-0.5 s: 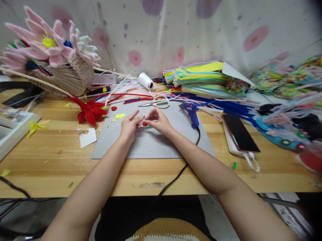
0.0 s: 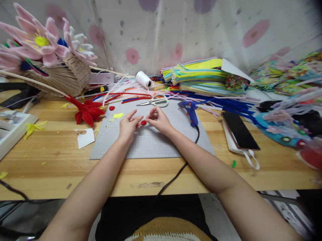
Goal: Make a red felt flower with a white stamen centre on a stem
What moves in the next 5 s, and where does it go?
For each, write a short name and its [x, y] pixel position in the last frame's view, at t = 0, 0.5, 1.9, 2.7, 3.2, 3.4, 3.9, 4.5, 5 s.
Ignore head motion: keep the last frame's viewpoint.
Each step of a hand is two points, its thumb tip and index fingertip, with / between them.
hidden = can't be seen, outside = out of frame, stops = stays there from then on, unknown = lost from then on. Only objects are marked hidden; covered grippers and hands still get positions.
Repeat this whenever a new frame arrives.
thin white stamen strand: [144, 118] [145, 118] [147, 120] [146, 118] [146, 117] [145, 117] [156, 113] [144, 121] [142, 122]
left hand: [144, 116]/[137, 110] [145, 118]/[138, 112] [148, 121]/[141, 113] [141, 118]/[135, 113] [147, 117]/[139, 113] [143, 116]/[135, 112] [142, 122]/[138, 112] [137, 126]/[137, 112] [135, 125]/[140, 108]
right hand: [145, 120]/[151, 114] [145, 118]/[152, 114] [146, 117]/[154, 111] [151, 114]/[157, 111] [146, 116]/[153, 110] [146, 116]/[153, 110] [159, 109]/[167, 104] [146, 125]/[150, 117] [143, 126]/[149, 115]

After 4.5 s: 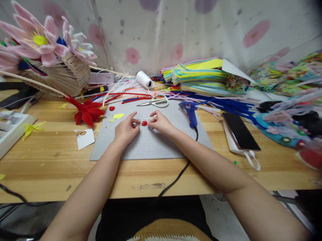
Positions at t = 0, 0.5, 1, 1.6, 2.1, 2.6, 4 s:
right hand: [146, 125]/[151, 117] [143, 126]/[149, 116] [145, 126]/[148, 116] [146, 124]/[149, 116] [151, 120]/[148, 113] [149, 124]/[143, 116] [156, 123]/[148, 115]

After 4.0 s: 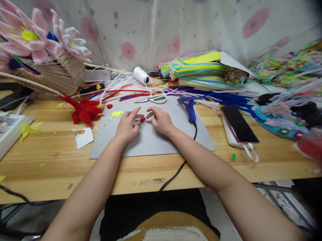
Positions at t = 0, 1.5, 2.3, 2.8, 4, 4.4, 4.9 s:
left hand: [134, 125]/[141, 107] [133, 127]/[141, 110] [132, 127]/[141, 110] [148, 118]/[139, 108] [138, 109]/[133, 108] [144, 109]/[139, 106] [140, 116]/[135, 111]
right hand: [154, 119]/[146, 112] [151, 123]/[145, 116] [158, 117]/[154, 109] [156, 113]/[154, 107] [148, 111]/[147, 106] [148, 111]/[149, 106] [147, 117]/[145, 110]

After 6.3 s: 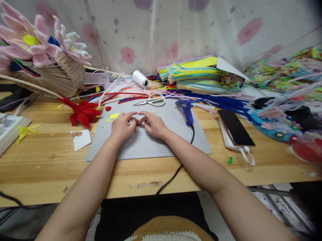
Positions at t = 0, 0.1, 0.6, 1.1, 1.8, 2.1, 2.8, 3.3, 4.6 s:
thin white stamen strand: [139, 122] [140, 122] [143, 119] [146, 117] [147, 115] [148, 114] [151, 112] [155, 112] [152, 113]
left hand: [133, 120]/[136, 113] [132, 119]/[135, 112] [134, 121]/[138, 112] [140, 116]/[142, 110] [144, 113]/[142, 107] [149, 113]/[145, 108] [150, 111]/[146, 100] [154, 114]/[151, 102] [143, 118]/[141, 104]
right hand: [147, 123]/[137, 114] [147, 123]/[138, 113] [153, 118]/[148, 108] [154, 114]/[153, 107] [154, 114]/[154, 106] [149, 110]/[155, 105] [154, 107]/[161, 103] [157, 105]/[164, 103] [157, 108]/[163, 104]

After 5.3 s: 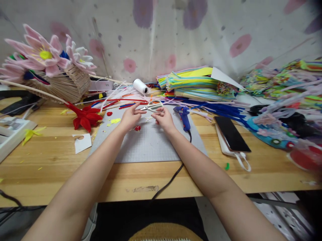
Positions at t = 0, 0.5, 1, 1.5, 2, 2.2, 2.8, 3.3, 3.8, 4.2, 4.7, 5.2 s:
thin white stamen strand: [149, 116] [142, 121] [140, 122] [140, 123] [140, 122] [140, 122] [140, 122] [139, 121] [138, 125] [138, 125] [138, 124] [141, 122]
left hand: [142, 117]/[142, 104] [145, 124]/[139, 114] [143, 123]/[135, 114] [143, 124]/[135, 114] [141, 123]/[135, 114] [141, 123]/[134, 114] [142, 125]/[133, 113] [124, 118]/[121, 107] [128, 132]/[133, 115] [127, 134]/[134, 116] [128, 135]/[137, 118] [130, 134]/[139, 119]
right hand: [150, 113]/[158, 110] [142, 119]/[148, 114] [140, 120]/[145, 116] [141, 120]/[147, 116] [141, 121]/[147, 117] [141, 117]/[146, 115] [139, 121]/[144, 114] [139, 119]/[143, 113] [138, 121]/[142, 115] [138, 122]/[141, 116] [138, 122]/[142, 116] [141, 118]/[144, 115]

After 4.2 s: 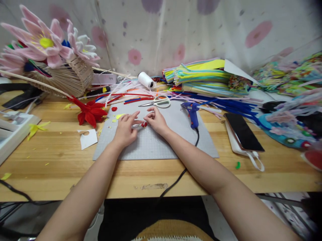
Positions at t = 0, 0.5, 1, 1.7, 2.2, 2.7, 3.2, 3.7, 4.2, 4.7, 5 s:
left hand: [134, 130]/[141, 112] [135, 131]/[143, 114] [136, 130]/[145, 115] [135, 131]/[144, 116] [135, 130]/[144, 116] [135, 130]/[143, 115] [135, 131]/[144, 114] [135, 132]/[146, 116] stops
right hand: [144, 118]/[148, 111] [144, 118]/[148, 112] [147, 114]/[150, 110] [151, 121]/[147, 112] [151, 122]/[146, 113] [151, 122]/[147, 113] [150, 123]/[146, 113] [151, 121]/[147, 113] [149, 123]/[146, 114] [149, 120]/[148, 113] [146, 121]/[147, 113]

